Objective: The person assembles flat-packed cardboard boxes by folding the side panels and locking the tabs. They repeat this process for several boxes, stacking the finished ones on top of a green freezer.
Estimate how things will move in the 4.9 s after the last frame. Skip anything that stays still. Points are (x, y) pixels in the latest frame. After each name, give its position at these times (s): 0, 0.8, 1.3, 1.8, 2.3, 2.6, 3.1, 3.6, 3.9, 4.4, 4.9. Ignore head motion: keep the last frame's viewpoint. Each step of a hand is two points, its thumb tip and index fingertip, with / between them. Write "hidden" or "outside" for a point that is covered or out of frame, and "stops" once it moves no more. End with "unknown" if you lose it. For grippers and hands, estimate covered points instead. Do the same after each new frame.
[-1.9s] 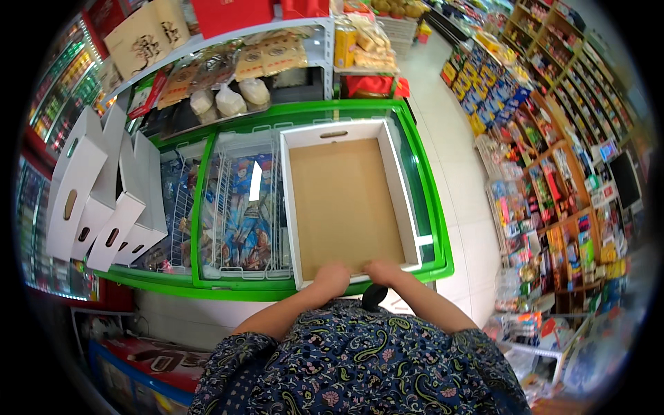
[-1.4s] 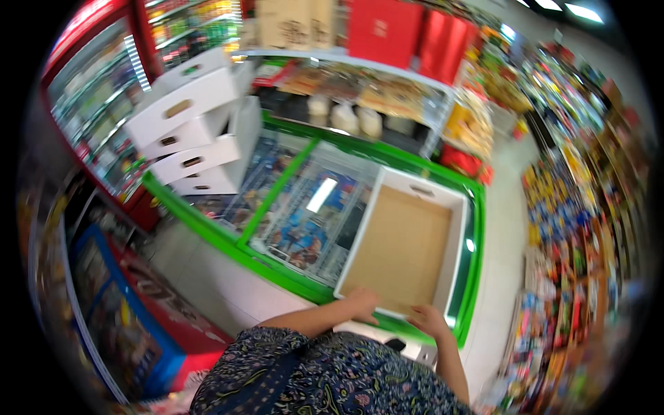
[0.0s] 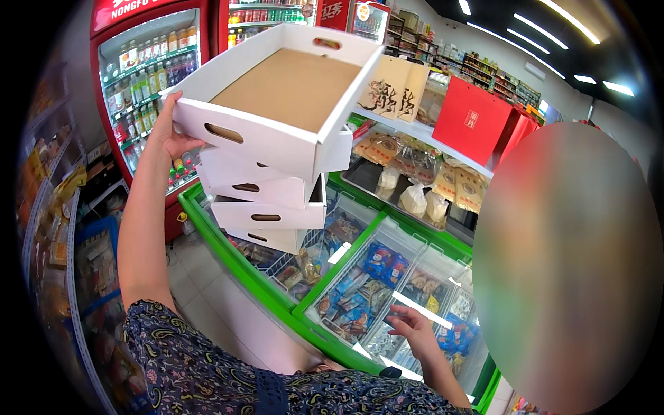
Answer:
white cardboard tray box with brown interior: (278, 95) (355, 128) stops
foldable brown and white cardboard box: hidden hidden (499, 374) (504, 375) (509, 371) (518, 366) (541, 384) (544, 364) (521, 347) (494, 361) (477, 364)
left hand: (180, 88)/(187, 107) (323, 252)/(322, 236) (454, 397)/(452, 395) (454, 397)/(451, 396) (454, 398)/(452, 396) (454, 399)/(454, 397) (456, 399)/(456, 397) (500, 369)/(505, 375) (457, 357)/(465, 363) (381, 354)/(389, 359) (336, 328)/(343, 333)
right hand: (394, 321)/(393, 308) (436, 370)/(433, 367) outside outside/(455, 414) outside/(462, 413) (473, 410)/(477, 407) (536, 403)/(533, 409) (516, 414)/(528, 403) (455, 399)/(467, 384) (419, 397)/(430, 382) outside

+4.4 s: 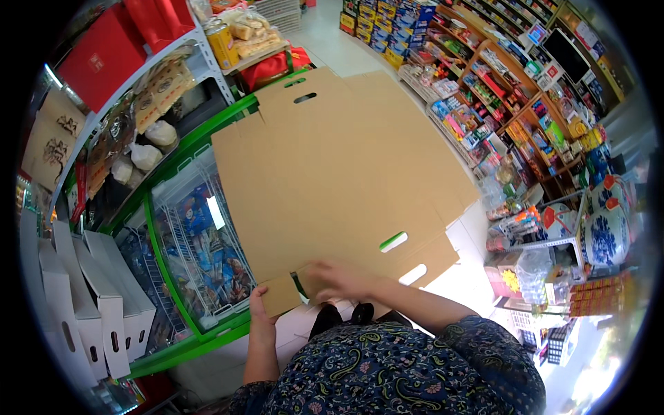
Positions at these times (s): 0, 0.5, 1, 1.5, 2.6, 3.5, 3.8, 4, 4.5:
foldable brown and white cardboard box: (337, 185) (331, 200) (327, 214) (317, 221) (282, 229) (289, 230) (289, 229) (293, 224) (301, 234)
left hand: (262, 287)/(277, 277) (226, 309)/(236, 302) (237, 342)/(243, 336) (243, 345)/(242, 337) (270, 318)/(243, 308) (274, 300)/(253, 276) (266, 283)/(259, 268) (268, 280)/(264, 268) (285, 325)/(292, 313)
right hand: (324, 289)/(313, 267) (433, 220)/(451, 192) (421, 234)/(439, 199) (422, 235)/(436, 204) (404, 219)/(394, 197) (385, 229)/(395, 211) (377, 224)/(377, 216) (376, 221)/(375, 208) (393, 251)/(382, 244)

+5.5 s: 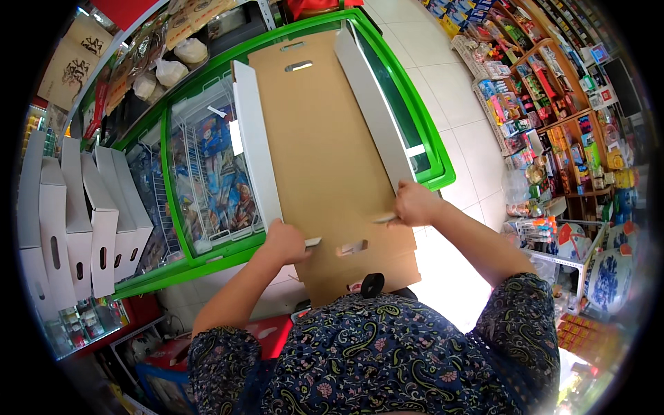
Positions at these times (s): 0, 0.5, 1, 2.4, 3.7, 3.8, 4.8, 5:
foldable brown and white cardboard box: (324, 156) (317, 147) (316, 146) (319, 140) (322, 124) (316, 125) stops
left hand: (306, 248)/(292, 248) (319, 230)/(299, 232) (319, 230)/(319, 216) (347, 229)/(368, 209) (355, 203)/(357, 194) (352, 206)/(352, 200) (330, 220)/(331, 223) (326, 212)/(332, 221)
right hand: (397, 226)/(410, 214) (387, 203)/(392, 201) (389, 197)/(391, 200) (404, 239)/(407, 239) (405, 201)/(407, 196) (402, 199)/(404, 193) (398, 202)/(412, 186) (396, 198)/(420, 181)

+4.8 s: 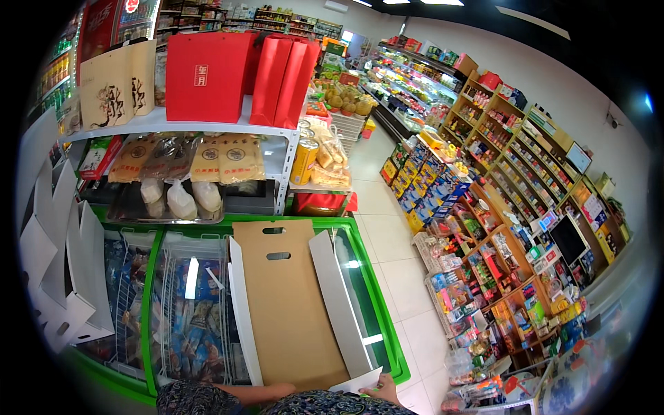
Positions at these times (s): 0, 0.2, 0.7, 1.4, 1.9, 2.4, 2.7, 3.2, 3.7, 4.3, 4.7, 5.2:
left hand: (297, 400)/(296, 401) (297, 395)/(299, 400) (298, 396)/(299, 398) (293, 392)/(298, 395) (343, 385)/(341, 382) (344, 385)/(342, 388) (342, 385)/(340, 384) (297, 408)/(304, 389) (287, 409)/(301, 397) (287, 406)/(285, 405) (291, 408)/(291, 404) (227, 303)/(219, 299)
right hand: (361, 393)/(373, 381) (360, 390)/(380, 377) (357, 379)/(370, 371) (355, 372)/(367, 372) (353, 373)/(366, 373) (351, 375)/(367, 375) (350, 376)/(367, 373) (359, 371)/(370, 366) (357, 391)/(352, 385) (357, 392)/(358, 390) (356, 388)/(355, 385) (373, 364)/(372, 360)

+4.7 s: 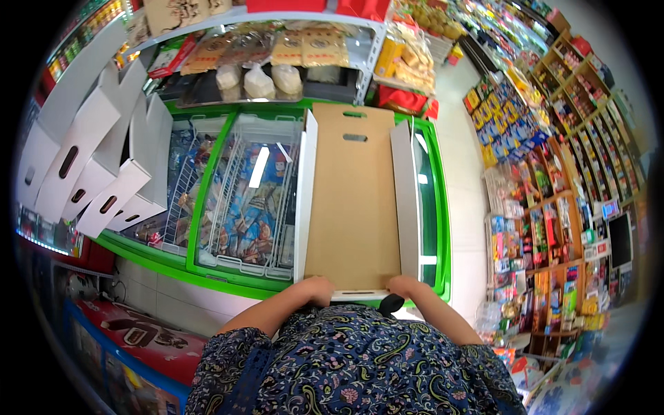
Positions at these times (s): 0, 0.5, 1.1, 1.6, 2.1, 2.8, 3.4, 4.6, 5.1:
foldable brown and white cardboard box: (355, 213) (356, 215) (358, 220) (352, 216) (408, 204) (413, 293) (394, 232) (377, 240) (373, 234)
small white cardboard strip: (283, 151) (283, 151) (278, 170) hidden hidden hidden hidden hidden hidden
left hand: (324, 301)/(325, 297) (289, 178)/(281, 175) (277, 190)/(270, 194) (275, 325)/(273, 322) (357, 294)/(359, 282) (290, 268)/(303, 246) (326, 307)/(347, 295) (317, 308)/(315, 306) (339, 299)/(325, 293)
right hand: (393, 296)/(393, 293) (419, 270)/(419, 265) (426, 294)/(428, 291) (410, 245)/(417, 249) (423, 281)/(426, 282) (484, 266)/(495, 247) (455, 241)/(461, 242) (428, 313)/(427, 313) (401, 299)/(407, 298)

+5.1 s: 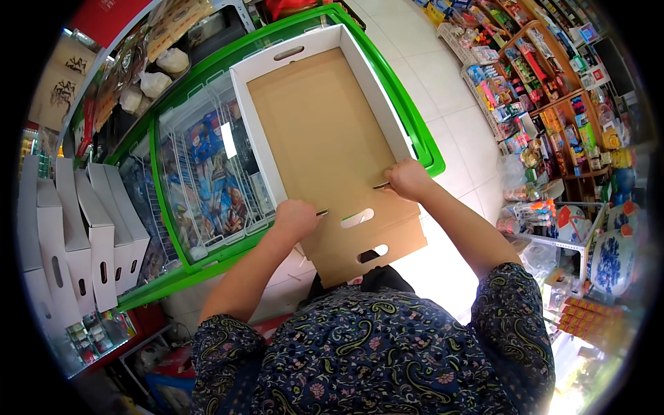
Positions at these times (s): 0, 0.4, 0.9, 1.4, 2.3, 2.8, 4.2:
left hand: (321, 220)/(305, 220) (333, 214)/(339, 195) (359, 206)/(379, 190) (350, 205)/(375, 190) (354, 202)/(379, 191) (354, 202)/(380, 190) (355, 209)/(380, 196)
right hand: (390, 188)/(396, 184) (387, 187)/(391, 184) (387, 183)/(386, 178) (371, 195)/(382, 192) (339, 246)/(336, 236) (308, 225)/(306, 217) (423, 202)/(413, 178)

